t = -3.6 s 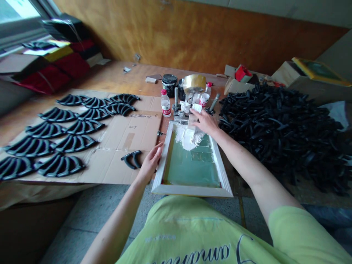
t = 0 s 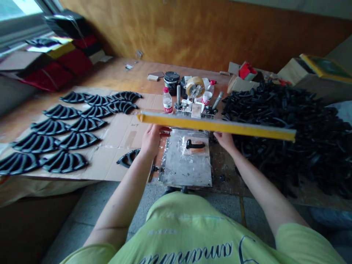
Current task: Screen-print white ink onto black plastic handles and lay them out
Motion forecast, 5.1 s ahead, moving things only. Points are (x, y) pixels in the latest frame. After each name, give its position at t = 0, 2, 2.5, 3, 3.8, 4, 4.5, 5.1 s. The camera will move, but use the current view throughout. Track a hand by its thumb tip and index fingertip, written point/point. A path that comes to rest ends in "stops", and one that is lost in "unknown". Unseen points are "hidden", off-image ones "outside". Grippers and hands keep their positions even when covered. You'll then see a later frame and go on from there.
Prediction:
screen printing frame with green mesh: (206, 125) (211, 122) (211, 122) (195, 154) (189, 157) (190, 158) (197, 156) (211, 123)
small wooden squeegee: (196, 111) (196, 111) (196, 111) (196, 111) (193, 147) (190, 143) (198, 111) (198, 111)
black plastic handle: (195, 145) hidden (117, 165) stops
black plastic handle: hidden (234, 143) (195, 146) hidden hidden hidden hidden (175, 153)
right hand: (213, 133)/(213, 129) (230, 146)/(226, 142) (195, 147)/(197, 140) unknown

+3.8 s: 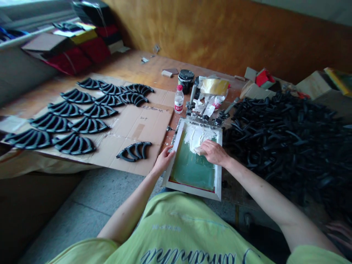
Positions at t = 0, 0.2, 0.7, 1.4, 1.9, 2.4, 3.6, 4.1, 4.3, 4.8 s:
screen printing frame with green mesh: (195, 159) (196, 160) (208, 160) (229, 130) (229, 130) (229, 130) (229, 130) (229, 130) (233, 131) (204, 164)
small wooden squeegee: (200, 150) (197, 145) (210, 113) stops
black plastic handle: (145, 149) (145, 149) (145, 149) (145, 149) (145, 149) (145, 149) (135, 108) (139, 112) stops
black plastic handle: (139, 150) (139, 150) (139, 150) (139, 150) (139, 150) (139, 150) (131, 107) (134, 111) stops
black plastic handle: (132, 153) (132, 153) (132, 153) (132, 153) (132, 153) (132, 153) (125, 105) (129, 110) stops
black plastic handle: (124, 156) (124, 156) (124, 156) (124, 156) (124, 156) (124, 156) (118, 104) (124, 110) stops
black plastic handle: hidden hidden hidden (183, 153) (118, 165) (120, 160) (113, 106) (118, 110) stops
black plastic handle: hidden hidden hidden hidden hidden (230, 144) (177, 132) (193, 142) (198, 146) hidden
left hand: (175, 151)/(174, 147) (175, 151)/(174, 147) (172, 136)/(177, 137) (186, 157)/(189, 162) (118, 162)/(126, 169) (132, 159)/(123, 159) (137, 116)/(130, 109) (155, 124)/(154, 120) (170, 112)/(178, 113) (177, 151)/(174, 143)
right hand: (203, 149)/(202, 151) (203, 148)/(201, 149) (223, 120)/(225, 111) (190, 165)/(188, 162) unknown

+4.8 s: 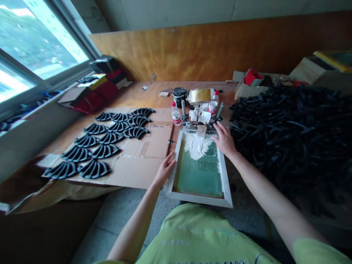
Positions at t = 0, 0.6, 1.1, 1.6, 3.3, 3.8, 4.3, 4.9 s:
screen printing frame with green mesh: (200, 168) (196, 165) (197, 168) (199, 159) (207, 130) (198, 166) stops
small wooden squeegee: (201, 131) (198, 145) (198, 158) (199, 126) (199, 126) (199, 126) (198, 149) (197, 138)
left hand: (176, 160)/(174, 154) (177, 162)/(176, 157) (176, 161)/(176, 157) (165, 142)/(173, 144) (161, 127)/(165, 133) (170, 156)/(174, 153) (176, 163)/(175, 158) (175, 161)/(174, 155)
right hand: (215, 136)/(214, 126) (200, 147)/(199, 148) (199, 158)/(197, 159) (222, 123)/(223, 118) (197, 150)/(195, 146) (223, 141)/(222, 136) (200, 149)/(199, 150) (197, 143)/(194, 135)

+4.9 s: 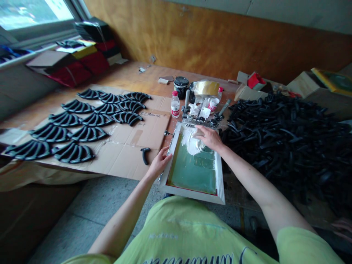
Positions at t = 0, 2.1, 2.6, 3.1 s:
screen printing frame with green mesh: (195, 161) (214, 129) stops
small wooden squeegee: (197, 133) (203, 115) stops
right hand: (197, 139)/(195, 130) (216, 126)/(215, 127) unknown

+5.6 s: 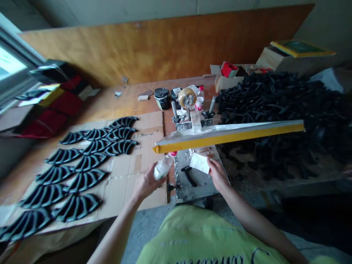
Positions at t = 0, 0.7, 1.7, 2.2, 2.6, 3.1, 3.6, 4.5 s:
clear bottle with red cap: hidden (198, 182) (153, 153) (167, 117) stops
white tissue: (200, 163) (208, 170) (206, 171) (215, 173) (222, 175) (210, 161) (187, 171) (217, 172)
black plastic handle: (189, 175) (189, 175) (189, 175) (190, 174) (191, 174) (192, 173) (184, 182) (186, 179)
right hand: (207, 159)/(203, 157) (216, 167)/(209, 163) (212, 167)/(209, 166) unknown

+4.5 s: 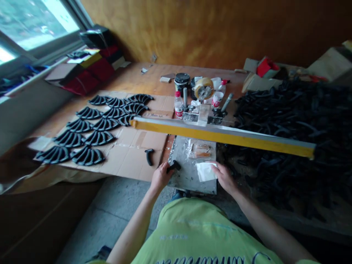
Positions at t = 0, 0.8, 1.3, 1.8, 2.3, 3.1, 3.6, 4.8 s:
screen printing frame with green mesh: (215, 135) (215, 135) (215, 135) (215, 135) (215, 135) (201, 158) (196, 162) (209, 134)
small wooden squeegee: (204, 113) (204, 113) (204, 113) (204, 113) (204, 113) (204, 113) (200, 134) (203, 112)
black plastic handle: (173, 166) (192, 163) (202, 161) (209, 169) (204, 149) hidden hidden (200, 149)
left hand: (172, 170)/(170, 170) (170, 173)/(170, 174) (202, 164)/(198, 165) (212, 169)/(212, 166) (171, 162)/(171, 161) (161, 135)/(170, 138) (174, 156)/(174, 149) (162, 120)/(169, 118)
right hand: (211, 166)/(207, 163) (228, 140)/(227, 138) (256, 144)/(251, 145) (284, 135)/(284, 141) (208, 152)/(205, 149) unknown

